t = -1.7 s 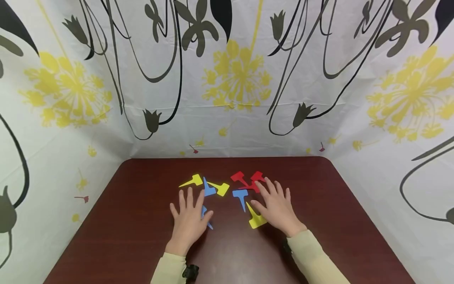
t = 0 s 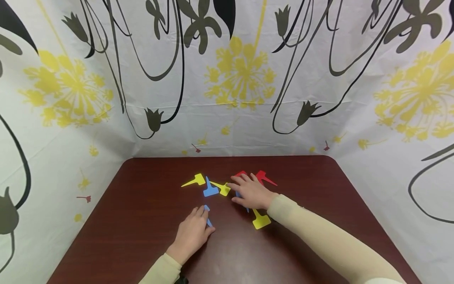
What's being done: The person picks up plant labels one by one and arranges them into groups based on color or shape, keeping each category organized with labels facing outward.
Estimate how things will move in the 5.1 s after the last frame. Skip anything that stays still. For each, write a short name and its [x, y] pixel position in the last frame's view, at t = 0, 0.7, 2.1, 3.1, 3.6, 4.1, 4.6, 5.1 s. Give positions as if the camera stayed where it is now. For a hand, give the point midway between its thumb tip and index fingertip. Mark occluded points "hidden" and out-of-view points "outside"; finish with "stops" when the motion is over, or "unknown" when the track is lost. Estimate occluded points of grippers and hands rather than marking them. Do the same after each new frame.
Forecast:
blue T-shaped plant label: [207, 214] [197, 214] [176, 212] [168, 211] [166, 211] stops
blue T-shaped plant label: [210, 189] [210, 189] [208, 188] [208, 189] [208, 193] [208, 197] [207, 202] [206, 204]
left hand: [215, 220] [206, 223] [183, 220] [173, 219] [171, 219] [170, 218] [167, 219] [166, 219]
right hand: [233, 193] [223, 194] [213, 199] [214, 204] [215, 207] [217, 211] [220, 215] [218, 208]

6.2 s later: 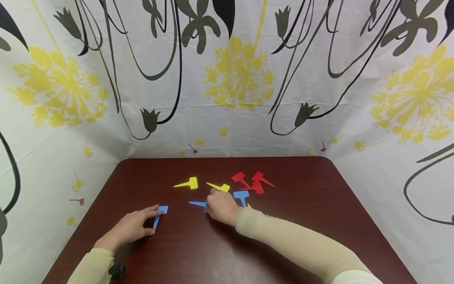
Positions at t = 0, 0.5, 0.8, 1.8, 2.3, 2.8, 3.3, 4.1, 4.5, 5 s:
blue T-shaped plant label: [203, 205] [202, 206] [200, 208] [200, 211] [201, 211] [200, 210] [195, 211] [187, 212] [184, 212] [178, 214]
right hand: [213, 208] [210, 211] [208, 209] [204, 209] [204, 210] [201, 215] [197, 218] [189, 218] [186, 219] [179, 222]

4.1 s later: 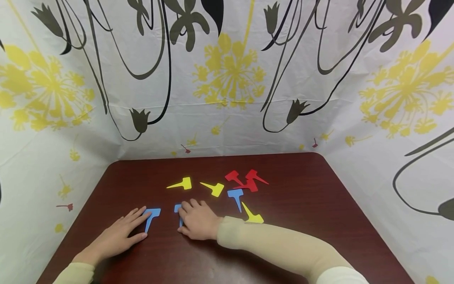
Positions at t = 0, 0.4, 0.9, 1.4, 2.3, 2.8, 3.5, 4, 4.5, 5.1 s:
blue T-shaped plant label: [180, 213] [177, 214] [171, 216] [168, 216] [167, 216] [172, 214] stops
right hand: [182, 220] [179, 221] [173, 223] [169, 224] [168, 223] [178, 216] [202, 206] [222, 200] [239, 199] [241, 203]

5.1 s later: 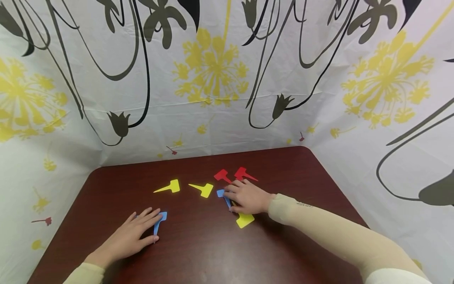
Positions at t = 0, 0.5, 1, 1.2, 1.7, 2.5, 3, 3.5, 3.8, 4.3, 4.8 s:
blue T-shaped plant label: [225, 196] [223, 197] [220, 199] [218, 201] [213, 205] [202, 209] [196, 212] [190, 214] [186, 215] [181, 217] [177, 218]
right hand: [230, 203] [228, 203] [225, 207] [223, 208] [217, 212] [208, 217] [200, 220] [194, 222] [190, 223] [184, 225] [180, 227]

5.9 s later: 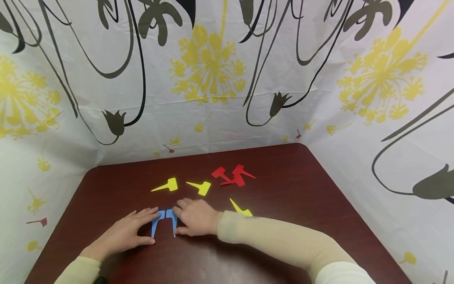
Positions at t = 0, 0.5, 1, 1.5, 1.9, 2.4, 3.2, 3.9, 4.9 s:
yellow T-shaped plant label: [169, 185] [169, 185] [169, 185] [169, 185] [181, 184] [193, 186] [189, 189] [194, 189] [195, 189]
yellow T-shaped plant label: [201, 188] [201, 188] [201, 188] [201, 188] [200, 179] [205, 177] [213, 182] stops
left hand: [163, 226] [170, 225] [177, 226] [181, 225] stops
right hand: [178, 221] [185, 209] [186, 198] [182, 196] [194, 194] [207, 192] [191, 193] [196, 196] [199, 199]

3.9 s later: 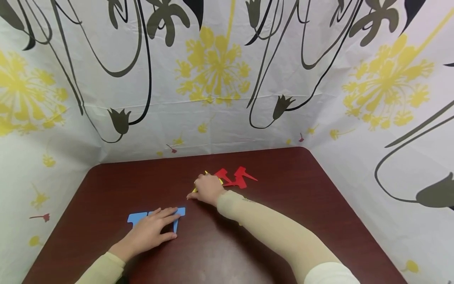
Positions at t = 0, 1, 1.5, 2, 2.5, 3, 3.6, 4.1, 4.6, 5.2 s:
yellow T-shaped plant label: [196, 189] [197, 189] [197, 196] [197, 204] [196, 210] [194, 214] stops
right hand: [198, 196] [201, 199] [200, 204] [199, 211] [198, 216] [196, 220] [195, 221] [196, 217] [212, 197] [218, 199]

